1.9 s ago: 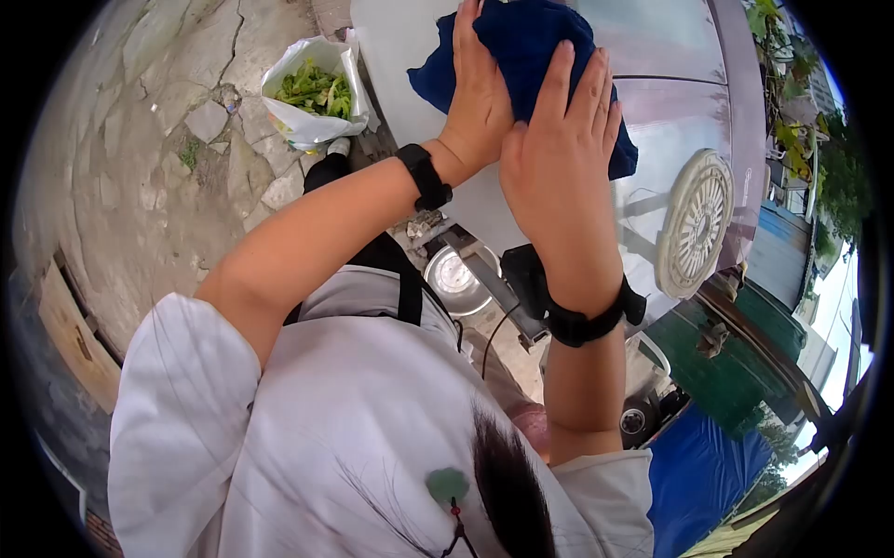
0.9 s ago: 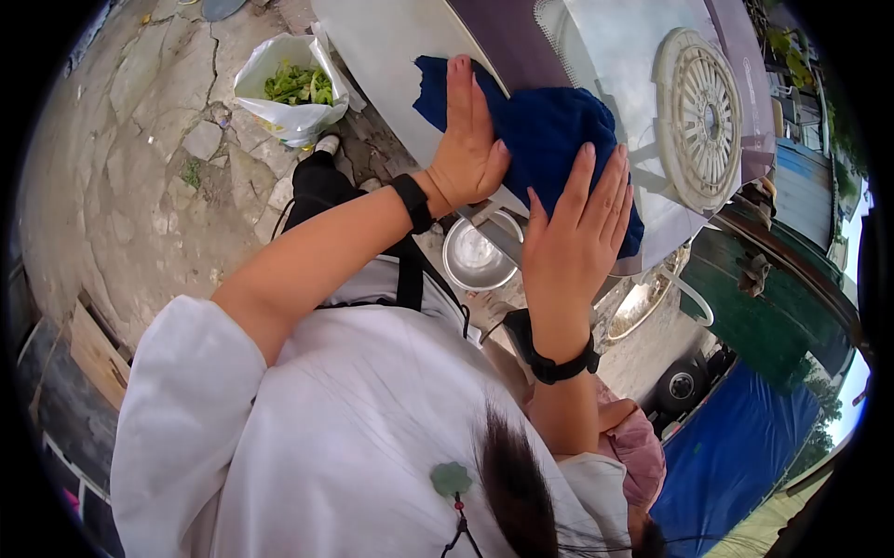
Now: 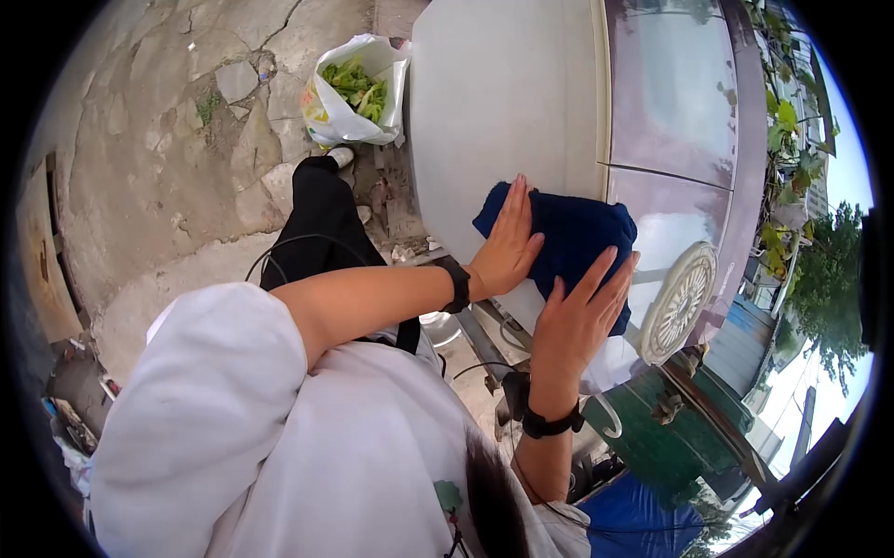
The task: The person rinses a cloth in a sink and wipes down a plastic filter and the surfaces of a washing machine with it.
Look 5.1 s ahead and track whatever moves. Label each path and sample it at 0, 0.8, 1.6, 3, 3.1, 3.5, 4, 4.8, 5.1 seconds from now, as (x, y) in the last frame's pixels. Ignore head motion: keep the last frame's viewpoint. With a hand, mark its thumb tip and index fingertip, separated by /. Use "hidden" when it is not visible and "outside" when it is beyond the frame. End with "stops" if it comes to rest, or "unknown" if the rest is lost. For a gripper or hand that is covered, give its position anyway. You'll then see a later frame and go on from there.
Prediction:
dark blue cloth: (566, 240) (579, 115) (578, 119) outside outside (568, 55) outside (567, 72) outside
left hand: (539, 234)/(526, 187) (551, 121)/(542, 91) (548, 142)/(529, 99) outside outside (536, 68)/(524, 31) outside (540, 75)/(520, 43) outside
right hand: (562, 277)/(614, 246) (585, 163)/(632, 103) (582, 163)/(626, 97) outside outside (583, 82)/(604, 21) outside (580, 122)/(613, 57) outside

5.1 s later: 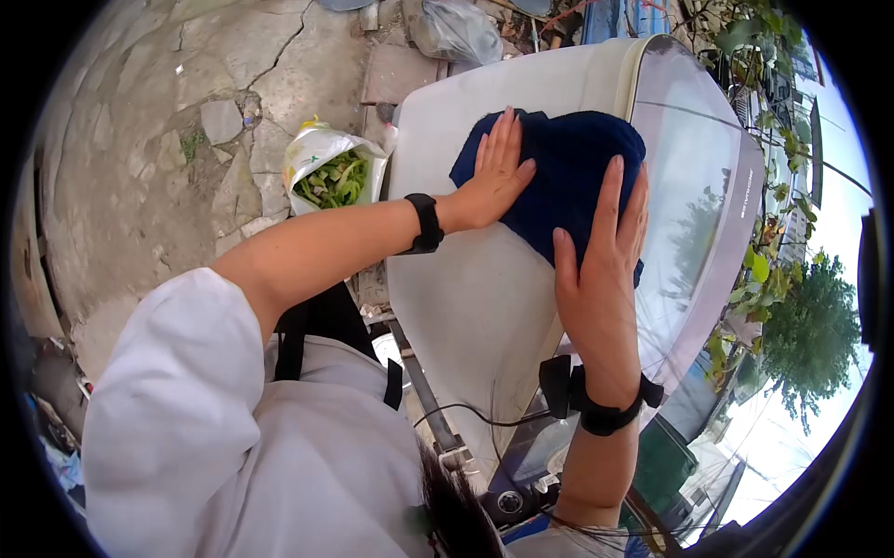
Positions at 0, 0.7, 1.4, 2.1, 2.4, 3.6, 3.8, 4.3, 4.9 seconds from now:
dark blue cloth: (559, 174) (543, 196) (542, 234) (481, 412) (494, 382) (502, 410) (522, 441) (452, 384) (445, 392)
left hand: (532, 165)/(515, 116) (515, 226)/(506, 180) (521, 232)/(529, 187) (473, 389)/(481, 360) (493, 367)/(509, 346) (495, 398)/(527, 362) (512, 447)/(540, 438) (438, 377)/(458, 382) (432, 376)/(442, 378)
right hand: (572, 232)/(618, 158) (568, 261)/(588, 190) (553, 302)/(594, 250) (484, 448)/(493, 434) (487, 426)/(506, 408) (494, 448)/(513, 448) (486, 461)/(520, 491) (439, 394)/(446, 408) (444, 403)/(443, 401)

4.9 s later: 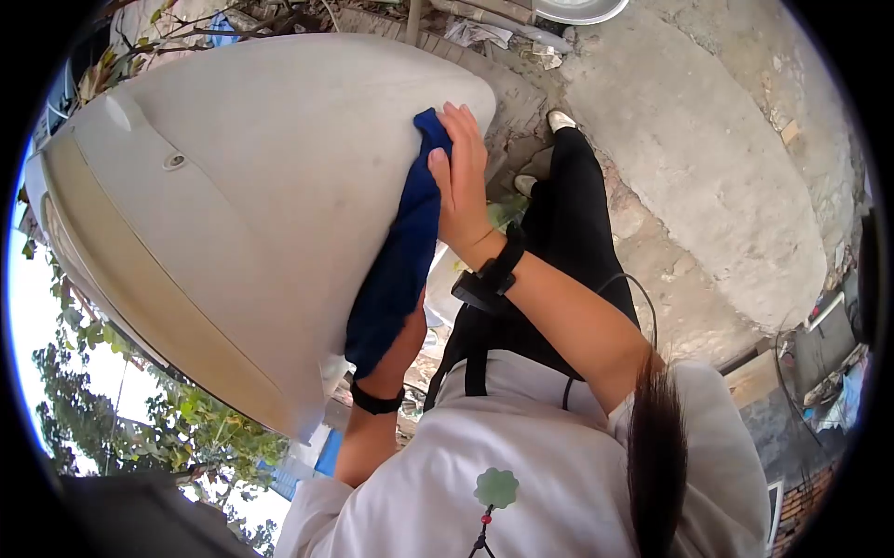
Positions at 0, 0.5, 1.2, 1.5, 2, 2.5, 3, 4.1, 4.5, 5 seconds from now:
dark blue cloth: (401, 251) (366, 124) (312, 107) (435, 162) (396, 120) (422, 132) (466, 148) (368, 137) (352, 109) (272, 120)
left hand: (410, 292)/(400, 264) (401, 310)/(401, 297) (414, 306)/(417, 273) (441, 245)/(447, 213) (431, 264)/(435, 235) (443, 254)/(448, 227) (468, 192)/(476, 169) (416, 285)/(414, 276) (424, 238)/(427, 199) (452, 225)/(450, 192)
right hand: (426, 156)/(438, 119) (324, 189)/(296, 113) (280, 209)/(254, 121) (430, 93)/(429, 82) (373, 103)/(365, 74) (412, 130)/(413, 97) (474, 90)/(468, 83) (352, 166)/(345, 119) (321, 111)/(299, 75) (208, 142)/(187, 103)

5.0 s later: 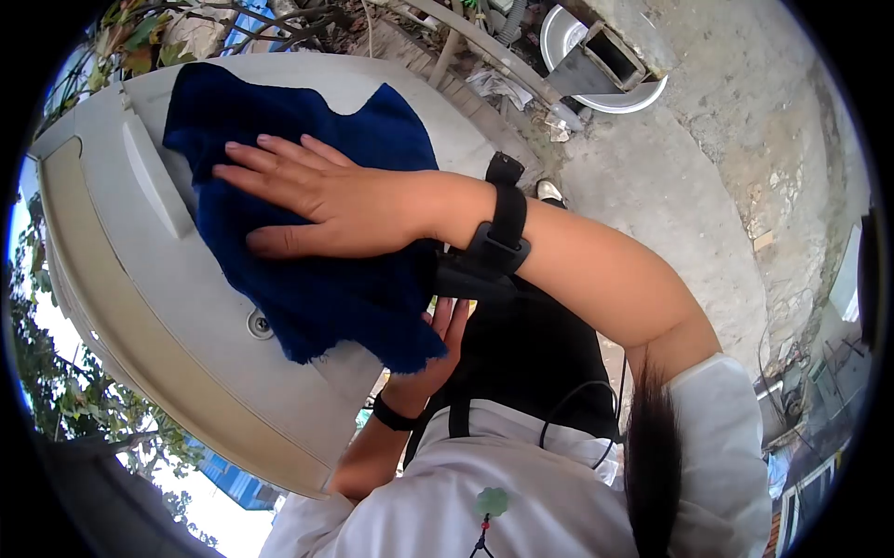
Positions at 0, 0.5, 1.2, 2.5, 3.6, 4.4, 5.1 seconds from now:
dark blue cloth: (314, 209) (460, 197) (417, 167) (345, 338) (417, 273) (434, 256) (445, 236)
left hand: (447, 325)/(451, 298) (474, 286)/(479, 259) (476, 268)/(478, 233) (354, 379)/(332, 379) (383, 336)/(375, 323) (401, 303)/(410, 284) (408, 291)/(421, 272)
right hand: (263, 252)/(228, 171) (430, 161)/(427, 130) (364, 128)/(352, 86) (346, 360)/(345, 342) (393, 295)/(409, 270) (427, 230)/(442, 211) (447, 208)/(457, 196)

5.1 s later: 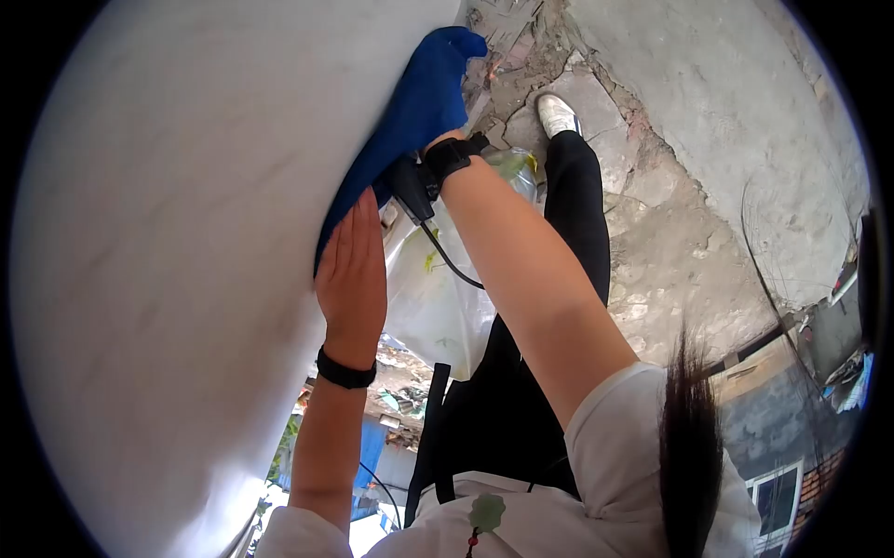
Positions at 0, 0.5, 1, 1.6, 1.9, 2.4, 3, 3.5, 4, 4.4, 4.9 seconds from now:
dark blue cloth: (408, 119) (269, 232) (176, 442) (165, 434) (269, 361) (210, 422) (367, 222) (313, 345) (245, 435) (270, 434) (243, 445)
left hand: (359, 243)/(366, 192) (311, 380)/(294, 365) (251, 473)/(227, 479) (283, 460)/(247, 470) (273, 434)/(257, 434) (260, 447)/(249, 446) (328, 327)/(332, 293) (301, 407)/(280, 403) (269, 445)/(254, 454) (284, 454)/(254, 487) (274, 462)/(259, 482)
right hand: (405, 85)/(417, 66) (188, 355)/(167, 290) (146, 514)/(113, 529) (179, 536)/(151, 545) (253, 392)/(242, 353) (150, 478)/(121, 488) (359, 158)/(368, 134) (271, 367)/(265, 342) (224, 489)/(206, 493) (248, 444)/(228, 435) (218, 483)/(196, 481)

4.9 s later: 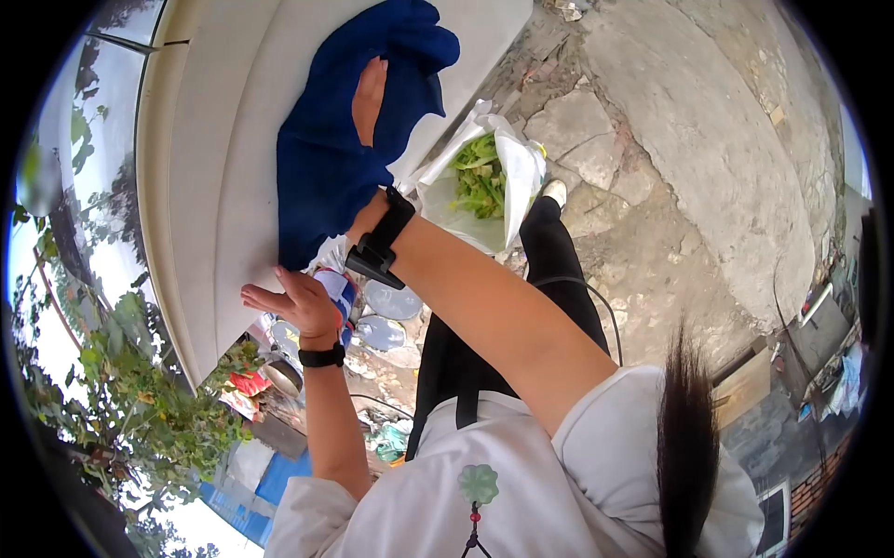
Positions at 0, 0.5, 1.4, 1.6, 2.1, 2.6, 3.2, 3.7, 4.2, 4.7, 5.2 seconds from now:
dark blue cloth: (342, 133) (378, 142) (365, 195) (300, 219) (324, 233) (292, 234) (251, 290) (271, 276) (325, 234) (385, 211) (316, 272)
left hand: (288, 271)/(271, 261) (330, 243)/(337, 224) (350, 271)/(343, 252) (306, 308)/(304, 294) (297, 307)/(285, 296) (284, 304)/(253, 306) (257, 336)/(224, 342) (271, 321)/(256, 308) (300, 283)/(290, 272) (345, 253)/(348, 237) (311, 300)/(298, 282)
right hand: (284, 146)/(291, 98) (353, 132)/(366, 109) (339, 208)/(346, 196) (275, 260)/(279, 241) (286, 254)/(288, 240) (249, 263)/(246, 246) (211, 338)/(202, 324) (242, 304)/(234, 279) (301, 230)/(314, 206) (384, 184)/(400, 173) (286, 291)/(298, 267)

